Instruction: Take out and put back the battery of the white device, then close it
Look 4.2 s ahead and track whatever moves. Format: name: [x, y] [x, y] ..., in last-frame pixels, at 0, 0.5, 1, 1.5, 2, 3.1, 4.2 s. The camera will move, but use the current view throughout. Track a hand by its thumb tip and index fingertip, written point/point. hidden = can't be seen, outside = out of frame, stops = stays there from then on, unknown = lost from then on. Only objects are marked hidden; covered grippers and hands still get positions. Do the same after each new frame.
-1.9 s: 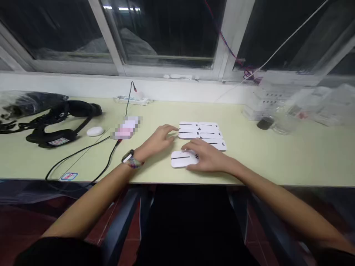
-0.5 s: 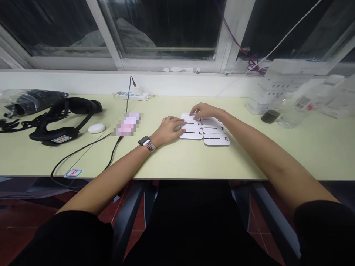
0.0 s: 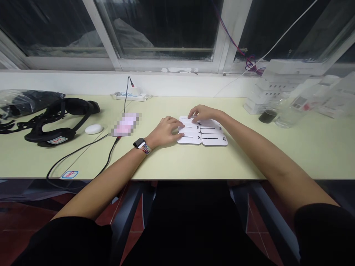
white device with black stripe: [189, 138] [189, 139] [188, 154] [189, 159] [187, 158] [187, 161] [189, 161]
left hand: [184, 134]/[186, 128] [184, 134]/[186, 128] [181, 162]/[185, 160] [183, 162]/[190, 150] [187, 165]/[191, 150] [186, 169]/[196, 149] [186, 171]/[196, 142]
right hand: [193, 123]/[189, 120] [193, 120]/[189, 119] [200, 161]/[192, 159] [199, 153]/[196, 154] [204, 163]/[195, 160] [202, 164]/[193, 166] [202, 169]/[196, 166]

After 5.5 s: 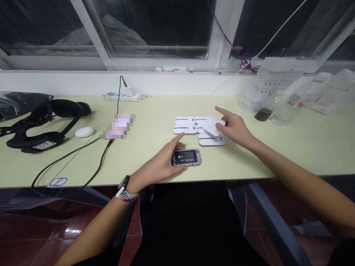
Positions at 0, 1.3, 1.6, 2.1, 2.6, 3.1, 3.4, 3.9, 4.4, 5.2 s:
black rectangular battery: [186, 157] [183, 160] [184, 160] [186, 160] [184, 159] [182, 154] [194, 151] [206, 154] [211, 154] [209, 155]
left hand: [185, 166]/[185, 133] [178, 167]/[177, 138] [178, 165]/[177, 138] [177, 165]/[176, 142] [176, 164]/[176, 144] [179, 164]/[178, 143] stops
right hand: [218, 125]/[212, 113] [180, 158]/[180, 158] [179, 158]/[180, 158] [175, 159]/[177, 160] [173, 162]/[177, 158] [178, 160]/[181, 158] [193, 156]/[189, 152] [216, 158]/[215, 146] [219, 160]/[220, 148] [218, 161]/[218, 149]

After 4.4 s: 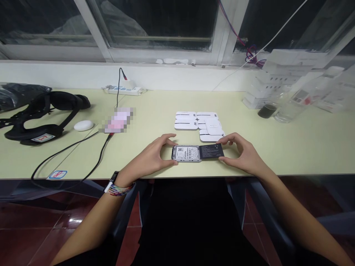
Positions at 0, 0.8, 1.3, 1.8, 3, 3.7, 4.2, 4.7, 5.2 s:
white back cover with blue sticker: [214, 128] [214, 128] [214, 128] [214, 128] [214, 128] [211, 134] [185, 148] [186, 152] [187, 153]
black rectangular battery: [211, 151] [210, 151] [210, 151] [207, 150] [185, 154] [187, 153] hidden hidden hidden
left hand: [178, 161]/[177, 137] [178, 162]/[177, 137] [178, 161]/[177, 137] [178, 162]/[177, 137] [179, 161]/[178, 138] [178, 162]/[178, 139] [177, 162]/[178, 140] [177, 163]/[178, 146] [176, 163]/[179, 147]
right hand: [219, 156]/[221, 144] [218, 157]/[219, 145] [218, 157]/[219, 145] [215, 154]/[216, 141] [191, 161]/[178, 155] [215, 143]/[212, 144] [196, 150]/[193, 142] [196, 152]/[194, 150] [203, 158]/[196, 151]

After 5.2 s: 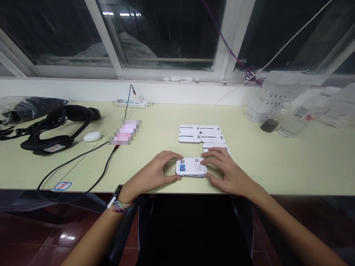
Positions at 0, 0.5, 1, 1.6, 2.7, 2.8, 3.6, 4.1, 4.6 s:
white device with black stripe: [191, 168] [190, 168] [191, 168] [192, 165] [192, 164] [192, 164] [186, 160] [188, 131] [189, 122]
left hand: [180, 176]/[184, 160] [180, 176]/[184, 162] [181, 175]/[187, 163] [181, 171]/[188, 162] [173, 167]/[190, 159] [175, 166]/[189, 159] [181, 159]/[184, 151] [187, 137]/[191, 129] [193, 121]/[194, 120]
right hand: [208, 172]/[200, 165] [207, 174]/[200, 167] [207, 176]/[198, 169] [207, 170]/[198, 165] [206, 168]/[195, 162] [206, 167]/[196, 162] [197, 164]/[192, 155] [212, 154]/[207, 149] [211, 147]/[207, 141]

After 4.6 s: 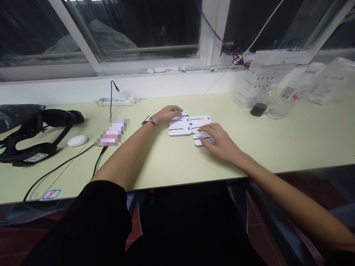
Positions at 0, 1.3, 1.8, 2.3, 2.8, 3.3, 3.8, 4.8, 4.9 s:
white device with black stripe: [179, 123] [183, 132] [183, 134] [177, 133] stops
white device with black stripe: [180, 131] [182, 143] [183, 145] [182, 144] [177, 164] [173, 157] stops
white device with black stripe: [179, 115] [181, 122] [181, 123] [178, 123] stops
left hand: [182, 114]/[184, 113] [185, 131]/[186, 121] [185, 132]/[187, 122] [179, 139]/[185, 132] [176, 173]/[183, 162] [172, 144]/[177, 142] [176, 164]/[181, 142] [176, 166]/[185, 143] [175, 166]/[184, 145]
right hand: [201, 138]/[196, 133] [197, 126]/[196, 121] [197, 128]/[195, 122] [195, 135]/[190, 132] [191, 170]/[184, 167] [190, 160]/[179, 150] [192, 160]/[183, 160] [186, 156]/[188, 162] [187, 156]/[187, 162]

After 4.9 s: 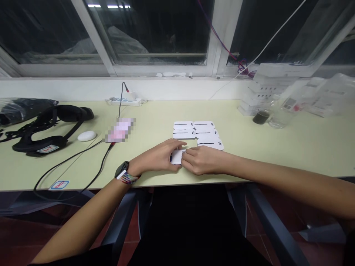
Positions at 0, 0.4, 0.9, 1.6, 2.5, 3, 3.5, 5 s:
white back cover with blue sticker: [179, 157] [181, 157] [189, 150] [212, 140] [209, 135] stops
black rectangular battery: hidden hidden [179, 158] [179, 158] [178, 160] [179, 160] [173, 155] [201, 155]
left hand: [178, 165]/[188, 146] [178, 166]/[187, 140] [181, 166]/[184, 137] [172, 167]/[174, 139] [173, 167]/[169, 137] [173, 166]/[169, 138] [172, 165]/[171, 146] [171, 166]/[171, 137]
right hand: [191, 157]/[190, 163] [188, 165]/[183, 152] [203, 145]/[206, 151] [218, 138]/[219, 138] [173, 157]/[175, 156] [172, 157]/[173, 155] [168, 161]/[166, 156] [209, 161]/[207, 151]

